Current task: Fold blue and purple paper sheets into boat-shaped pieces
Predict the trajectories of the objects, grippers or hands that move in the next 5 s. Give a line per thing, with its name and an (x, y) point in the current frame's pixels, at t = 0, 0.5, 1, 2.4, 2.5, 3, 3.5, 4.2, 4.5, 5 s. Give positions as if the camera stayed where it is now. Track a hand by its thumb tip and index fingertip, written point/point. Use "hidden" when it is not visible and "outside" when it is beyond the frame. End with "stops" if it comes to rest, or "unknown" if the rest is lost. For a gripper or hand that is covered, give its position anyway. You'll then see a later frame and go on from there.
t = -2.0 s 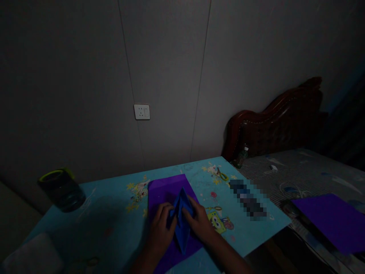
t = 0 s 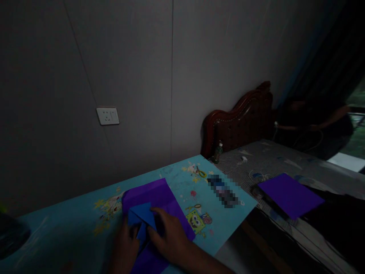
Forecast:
light blue origami paper: (141, 221) (144, 224) (146, 223) (141, 213) (141, 212) (145, 209) (147, 217) (149, 213) (143, 213) (148, 203)
right hand: (150, 230)/(150, 209) (153, 233)/(153, 210) (157, 224)/(159, 202) (147, 214)/(149, 197) (145, 216)/(149, 196) (150, 214)/(155, 193) (154, 207)/(161, 187) (164, 202)/(159, 201) (164, 196)/(161, 193) (179, 185)/(180, 183)

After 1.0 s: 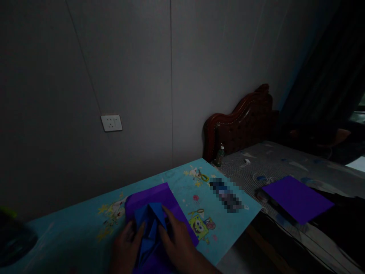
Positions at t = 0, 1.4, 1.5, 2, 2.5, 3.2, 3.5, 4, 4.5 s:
light blue origami paper: (149, 228) (144, 218) (144, 217) (149, 214) (151, 222) (153, 217) (148, 216) (153, 207) (142, 199)
left hand: (146, 222)/(144, 221) (132, 221)/(130, 213) (131, 220)/(130, 215) unknown
right hand: (160, 229)/(162, 207) (150, 219)/(152, 202) (148, 221)/(152, 201) (153, 218)/(157, 198) (157, 212)/(164, 192) (166, 207)/(162, 206) (166, 200)/(164, 197) (181, 190)/(183, 187) (177, 195)/(180, 207)

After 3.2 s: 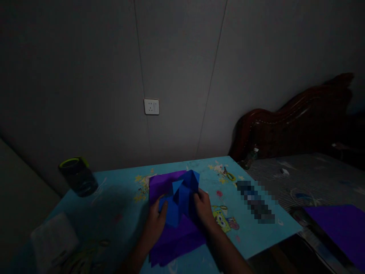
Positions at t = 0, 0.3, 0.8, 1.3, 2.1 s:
light blue origami paper: (180, 198) (177, 196) (180, 189) (173, 180) (184, 224)
left hand: (169, 200)/(170, 195) (165, 199)/(168, 193) (152, 190)/(153, 188) (144, 188)/(145, 185) (159, 196)/(167, 198)
right hand: (192, 193)/(187, 191) (195, 187)/(191, 183) (209, 181)/(209, 179) (205, 185)/(206, 197) (198, 187)/(200, 193)

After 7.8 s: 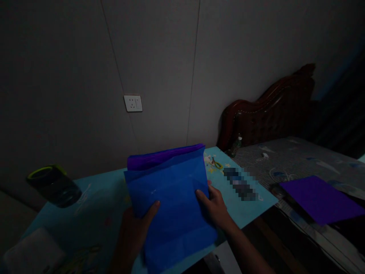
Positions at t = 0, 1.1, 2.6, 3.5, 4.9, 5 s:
stack of purple and blue paper: (165, 158) (171, 155) (164, 212) (169, 212) (172, 213) (172, 213)
dark blue paper sheet: hidden hidden (165, 208) (171, 209) (174, 210) (173, 210)
left hand: (157, 202)/(152, 202) (159, 205)/(160, 200) (149, 208)/(148, 198) (151, 206)/(144, 193) stops
right hand: (196, 191)/(192, 189) (195, 193)/(190, 190) (192, 195)/(194, 177) (193, 193)/(193, 191) stops

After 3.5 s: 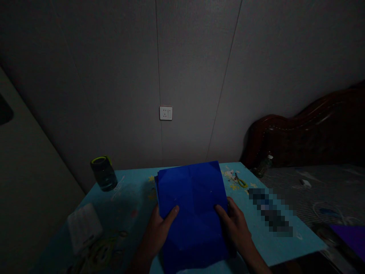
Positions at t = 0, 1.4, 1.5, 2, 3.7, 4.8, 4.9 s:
stack of purple and blue paper: (193, 217) (197, 219) (196, 219) (197, 217) (178, 195) (173, 186) (173, 186)
dark blue paper sheet: (193, 215) (196, 217) (195, 217) (197, 215) (221, 210) (207, 217) (201, 217)
left hand: (176, 207)/(169, 193) (176, 206)/(171, 194) (177, 205)/(171, 194) (170, 201)/(168, 193) (169, 209)/(162, 197) (190, 205)/(192, 201) (185, 204)/(186, 199)
right hand: (217, 204)/(215, 203) (218, 207)/(214, 200) (217, 206)/(214, 200) (219, 202)/(217, 199) (246, 195)/(241, 195) (232, 198)/(226, 192) (223, 199)/(218, 192)

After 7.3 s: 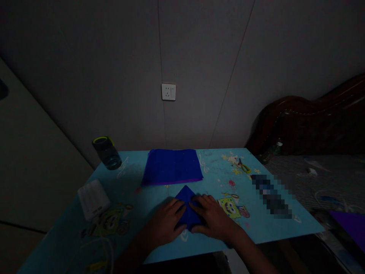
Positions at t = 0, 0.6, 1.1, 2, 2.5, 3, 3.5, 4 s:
dark blue paper sheet: (187, 208) (187, 209) (190, 209) (193, 209) (185, 190) (183, 189) (184, 192) (184, 179)
left hand: (185, 228)/(188, 209) (178, 212)/(186, 212) (185, 208)/(191, 203) (183, 205)/(182, 184) (182, 189)/(174, 174) (178, 187)/(171, 177) (180, 191)/(175, 182) (166, 175)/(164, 175)
right hand: (191, 234)/(187, 204) (194, 213)/(190, 211) (196, 210)/(196, 200) (207, 211)/(204, 207) (202, 183)/(197, 183) (201, 181)/(199, 180) (201, 183)/(198, 187) (207, 177)/(204, 182)

